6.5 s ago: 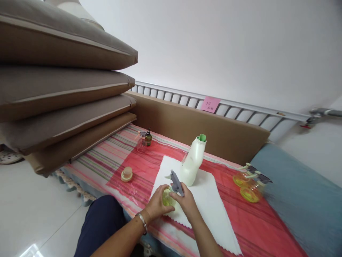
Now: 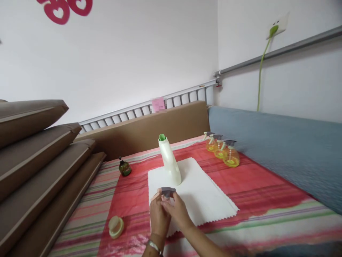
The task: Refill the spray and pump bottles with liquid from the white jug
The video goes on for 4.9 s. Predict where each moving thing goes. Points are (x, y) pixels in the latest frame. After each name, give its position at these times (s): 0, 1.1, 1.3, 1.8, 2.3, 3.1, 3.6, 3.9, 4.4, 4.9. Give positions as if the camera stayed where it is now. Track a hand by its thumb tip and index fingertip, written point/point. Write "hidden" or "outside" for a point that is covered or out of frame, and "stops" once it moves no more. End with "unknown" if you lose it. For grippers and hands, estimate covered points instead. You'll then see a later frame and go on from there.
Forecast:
grey and pink spray head: (167, 192) (166, 191) (162, 191) (164, 190) (163, 191) (161, 181) (186, 180) (176, 184) (181, 197) (178, 208)
left hand: (168, 201)/(167, 194) (165, 199)/(161, 193) (165, 202)/(158, 193) (168, 206)/(160, 194) (167, 206)/(161, 195) (166, 207)/(159, 194) (166, 207)/(158, 194) (169, 214)/(164, 196) (167, 211)/(160, 195) (168, 211)/(160, 196)
right hand: (165, 200)/(165, 192) (160, 195)/(164, 191) (160, 193)/(163, 194) (164, 192)/(165, 194) (161, 190)/(164, 182) (167, 178)/(164, 180) (188, 177)/(188, 178) (176, 182)/(176, 181) (179, 193)/(180, 194) (172, 167)/(174, 166)

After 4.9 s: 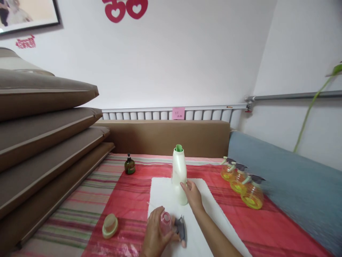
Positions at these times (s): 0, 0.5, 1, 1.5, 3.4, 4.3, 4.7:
white jug with green spout: (180, 176) (186, 186) (207, 245) outside (184, 251) (181, 249) (182, 248)
left hand: (168, 230)/(164, 210) (167, 234)/(163, 209) (171, 229)/(165, 209) (173, 230)/(167, 209) (175, 232)/(170, 212) (175, 233)/(169, 211) unknown
right hand: (183, 183)/(184, 181) (191, 173)/(194, 177) (226, 221)/(231, 224) (218, 233)/(222, 234) (210, 217)/(213, 215) (207, 214)/(213, 211) (207, 213)/(213, 210)

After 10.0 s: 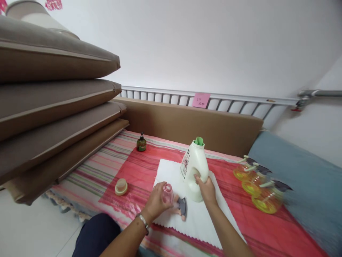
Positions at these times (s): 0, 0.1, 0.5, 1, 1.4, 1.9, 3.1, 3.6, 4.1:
clear pink bottle: (167, 195) (167, 195) (166, 197) (162, 200) (165, 201) (165, 199) (165, 201) (165, 200) (164, 196)
grey and pink spray head: (182, 206) (182, 206) (183, 205) (192, 195) (212, 196) (193, 191) (168, 187) stops
left hand: (170, 202)/(168, 184) (169, 202)/(168, 184) (168, 202)/(165, 185) (164, 207)/(162, 189) (166, 206)/(165, 189) (166, 206)/(165, 189) (167, 207)/(166, 190) (168, 209)/(165, 189) (171, 197)/(166, 187)
right hand: (196, 174)/(199, 176) (199, 177)/(204, 177) (185, 204)/(188, 203) (189, 195)/(189, 199) (210, 200)/(210, 203) (197, 196)/(197, 200) (168, 191)/(173, 193) (165, 190)/(172, 192) (163, 190)/(170, 193)

